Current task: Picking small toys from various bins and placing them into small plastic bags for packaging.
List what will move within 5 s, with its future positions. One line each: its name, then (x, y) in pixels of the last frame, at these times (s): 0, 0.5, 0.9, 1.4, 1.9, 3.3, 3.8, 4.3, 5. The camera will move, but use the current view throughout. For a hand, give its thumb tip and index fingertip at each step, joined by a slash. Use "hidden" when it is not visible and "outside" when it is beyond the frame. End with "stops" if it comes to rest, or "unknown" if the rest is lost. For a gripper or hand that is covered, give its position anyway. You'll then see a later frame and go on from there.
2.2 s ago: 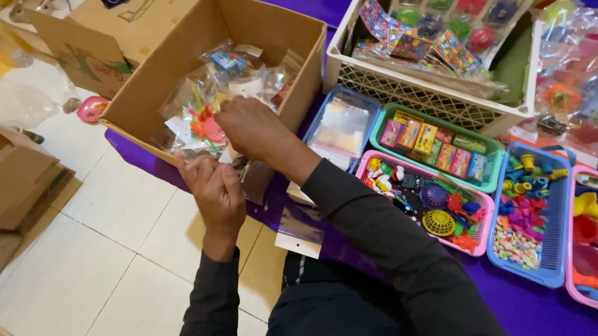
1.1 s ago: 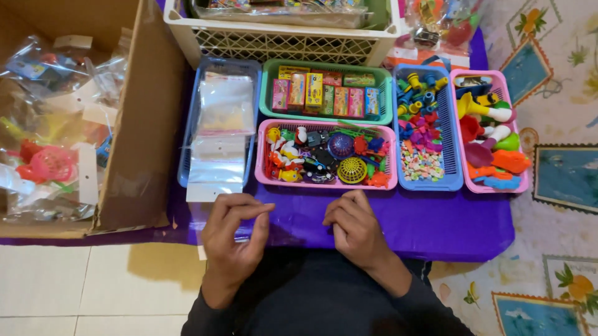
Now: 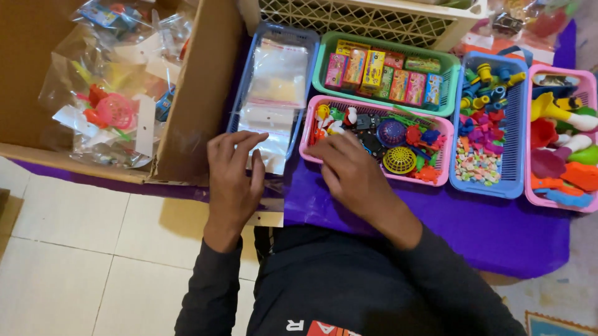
left hand: (253, 152)/(266, 136) (268, 109)/(270, 100) (264, 101)/(265, 100) (263, 104)/(267, 103) (257, 107)/(268, 98) (263, 90)/(263, 88) (264, 95)/(258, 95) (266, 100)/(259, 99) (276, 112)/(263, 103)
right hand: (322, 159)/(306, 153) (289, 109)/(289, 106) (281, 102)/(280, 96) (279, 99)/(280, 101) (283, 105)/(284, 104) (283, 90)/(283, 88) (283, 98)/(284, 94) (287, 96)/(282, 98) (293, 102)/(290, 99)

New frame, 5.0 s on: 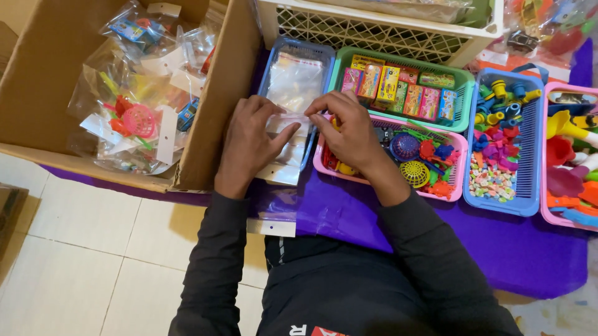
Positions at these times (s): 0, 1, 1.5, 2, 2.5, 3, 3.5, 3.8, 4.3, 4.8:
small clear plastic bag: (292, 100) (395, 171) (420, 208) (426, 224) (428, 230) (420, 212) (391, 212) (395, 209) (399, 212) (395, 221)
left hand: (294, 125)/(281, 117) (384, 200)/(381, 174) (412, 230)/(409, 220) (413, 236)/(410, 224) (419, 235)/(428, 229) (411, 230)/(400, 178) (426, 224)/(384, 158) (422, 223)/(389, 161) (422, 236)/(409, 176) (419, 225)/(407, 177)
right hand: (310, 116)/(308, 114) (426, 188)/(432, 170) (445, 220)/(446, 215) (444, 236)/(450, 233) (444, 242)/(437, 233) (453, 229)/(448, 215) (395, 238)/(389, 228) (396, 239)/(388, 227) (388, 243)/(386, 230) (394, 248)/(397, 233)

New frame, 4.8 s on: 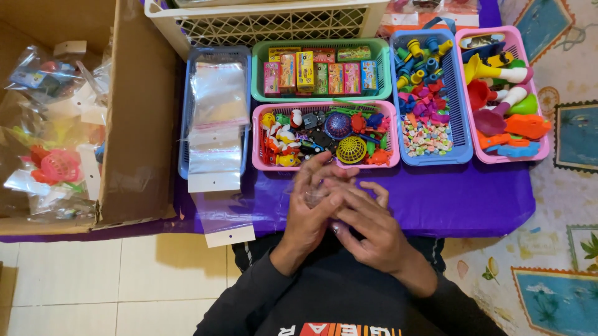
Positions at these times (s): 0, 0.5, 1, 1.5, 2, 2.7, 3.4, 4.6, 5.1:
small clear plastic bag: (325, 199) (337, 207) (334, 196) (337, 198) (344, 197) stops
handful of tiny colorful beads: hidden hidden hidden hidden (421, 143) (366, 165) (360, 164) (375, 166) (376, 165)
left hand: (341, 197)/(329, 153) (344, 224)/(329, 157) (332, 216)/(325, 174) (333, 211)/(331, 183) (355, 138)/(394, 124) (358, 136)/(391, 126) (352, 140)/(378, 119) (363, 141)/(399, 133) (369, 144)/(402, 135)
right hand: (330, 225)/(327, 209) (367, 236)/(350, 208) (363, 208)/(352, 206) (380, 199)/(372, 195) (420, 147)/(426, 138) (421, 129)/(418, 121) (416, 132)/(417, 127) (421, 150)/(424, 146) (428, 132)/(428, 125)

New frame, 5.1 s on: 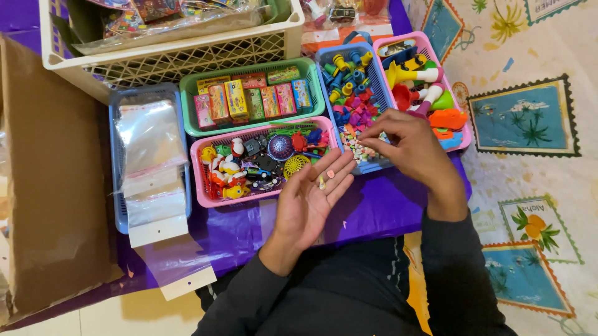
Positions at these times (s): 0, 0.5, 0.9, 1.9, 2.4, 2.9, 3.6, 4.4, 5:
left hand: (308, 165)/(338, 149) (303, 164)/(335, 148) (302, 165)/(335, 148) (299, 163)/(336, 149) (296, 162)/(337, 150) (300, 163)/(338, 150) (301, 164)/(338, 151) (302, 164)/(339, 152) (311, 167)/(345, 153)
right hand: (361, 143)/(360, 137) (367, 157)/(374, 156) (371, 154)/(377, 151) (372, 157)/(368, 157) (376, 143)/(373, 143) (374, 146)/(371, 143) (376, 151)/(378, 146) (362, 158)/(362, 151) (393, 141)/(390, 138)

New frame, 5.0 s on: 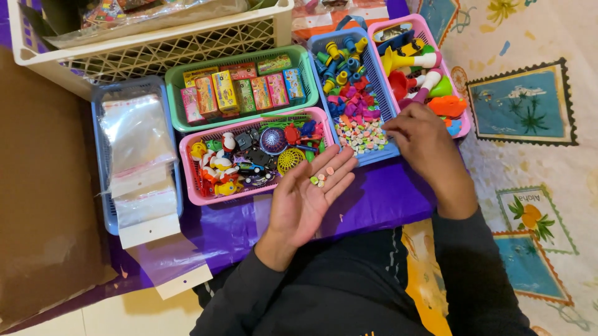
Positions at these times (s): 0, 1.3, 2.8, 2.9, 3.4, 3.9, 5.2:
right hand: (388, 132)/(385, 129) (332, 173)/(332, 164) (366, 131)/(370, 129) (365, 132)/(369, 129) (371, 131)/(375, 126) (368, 136)/(371, 132) (359, 132)/(359, 128)

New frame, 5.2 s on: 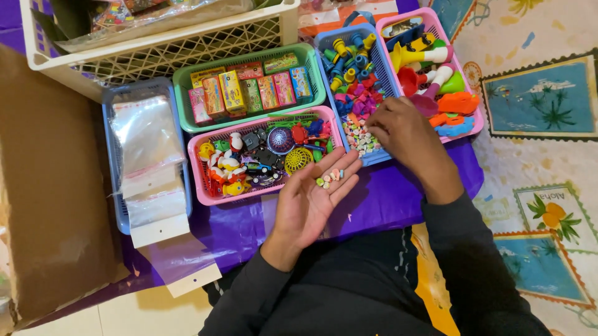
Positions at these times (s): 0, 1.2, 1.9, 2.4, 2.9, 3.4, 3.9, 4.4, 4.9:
small clear plastic bag: hidden (291, 220) (291, 220) (291, 220) (291, 220) (291, 220) (299, 220) (300, 222) (308, 229)
handful of tiny colorful beads: (330, 178) (308, 178) (312, 181) (319, 187) (311, 190) (341, 197) (366, 204) (341, 204) (339, 210)
left hand: (311, 165)/(344, 149) (291, 171)/(317, 146) (295, 173)/(322, 149) (303, 173)/(332, 152) (301, 187)/(317, 154) (330, 205)/(340, 165) (309, 226)/(307, 212) (305, 226)/(304, 221) (310, 224)/(307, 216)
right hand: (368, 131)/(369, 127) (339, 225)/(331, 222) (336, 247)/(339, 242) (325, 205)/(323, 193) (353, 184)/(336, 165) (331, 175)/(308, 173) (350, 196)/(353, 209) (323, 212)/(317, 209) (325, 220)/(322, 216)

